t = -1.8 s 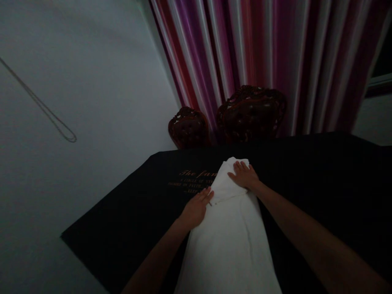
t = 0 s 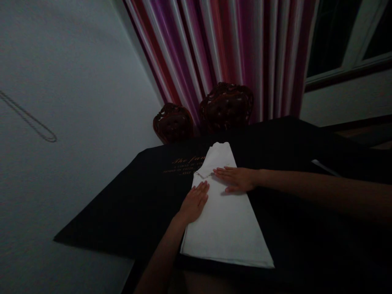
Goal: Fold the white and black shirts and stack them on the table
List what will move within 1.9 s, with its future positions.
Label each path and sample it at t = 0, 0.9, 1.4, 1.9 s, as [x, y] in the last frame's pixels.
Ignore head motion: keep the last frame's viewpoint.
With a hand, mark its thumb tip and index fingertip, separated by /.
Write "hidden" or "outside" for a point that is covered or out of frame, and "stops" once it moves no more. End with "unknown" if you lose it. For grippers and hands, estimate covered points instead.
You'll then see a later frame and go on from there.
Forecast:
left hand: [208, 197]/[210, 186] [212, 214]/[217, 197] [201, 274]/[212, 260] [188, 218]/[194, 211]
right hand: [226, 195]/[214, 178] [266, 288]/[226, 237] [271, 287]/[239, 272] unknown

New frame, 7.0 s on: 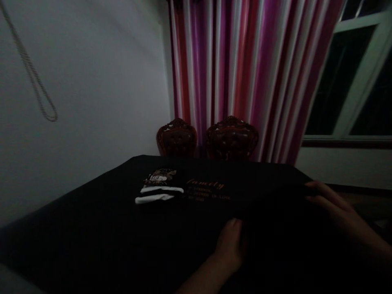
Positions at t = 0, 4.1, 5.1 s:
black shirt with WELLDONE lettering: [279, 229] [297, 259] [218, 266]
left hand: [250, 238]/[256, 229] outside [194, 215]/[188, 216]

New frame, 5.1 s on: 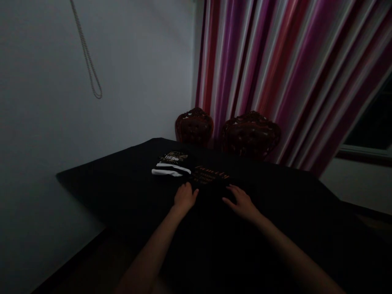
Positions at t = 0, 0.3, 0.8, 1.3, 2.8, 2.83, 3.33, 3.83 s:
black shirt with WELLDONE lettering: [208, 233] [220, 218] [222, 213] [220, 216] [247, 255] [247, 255] [244, 240] [233, 216]
left hand: [196, 191]/[191, 191] [203, 189]/[200, 186] [202, 189]/[199, 186] [206, 180]/[204, 181] outside/[234, 278] outside/[234, 287] [221, 230]/[220, 226] [227, 210]/[216, 197]
right hand: [226, 198]/[227, 189] [240, 186]/[238, 178] [242, 186]/[243, 179] [213, 212]/[221, 194] outside outside [282, 244]/[274, 234] [260, 223]/[264, 205]

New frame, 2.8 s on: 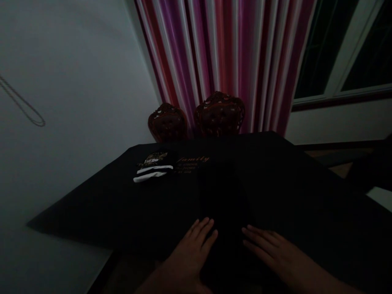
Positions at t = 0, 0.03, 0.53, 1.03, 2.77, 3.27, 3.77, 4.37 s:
black shirt with WELLDONE lettering: [227, 214] [227, 214] [224, 205] [215, 190] hidden hidden hidden hidden
black shirt with gold and white graphic: [154, 159] [154, 159] [154, 159] [154, 159] [154, 159] [182, 179] [192, 205] [194, 208]
left hand: [215, 286]/[219, 235] [214, 285]/[221, 242] [201, 205]/[202, 203] [207, 188]/[197, 180] [167, 163]/[163, 162] [183, 188]/[187, 189] [228, 238]/[224, 230] [220, 231]/[219, 234]
right hand: [270, 290]/[244, 245] [272, 289]/[246, 253] [246, 195]/[242, 191] [234, 186]/[235, 171] unknown

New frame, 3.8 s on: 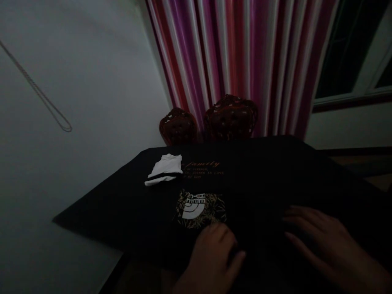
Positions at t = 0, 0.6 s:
left hand: [243, 256]/[238, 247] [233, 247]/[232, 250]
right hand: [294, 239]/[283, 224] [239, 233]/[242, 239]

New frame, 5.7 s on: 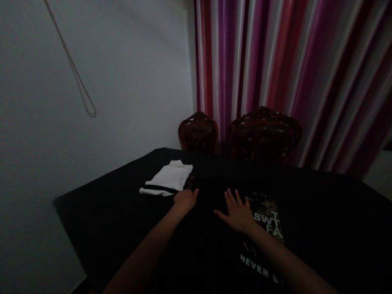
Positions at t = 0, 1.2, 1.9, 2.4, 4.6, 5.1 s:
black shirt with gold and white graphic: hidden [246, 254] [246, 254] [243, 286] hidden hidden
right hand: [215, 211]/[225, 193] [227, 204]/[230, 191] outside outside unknown

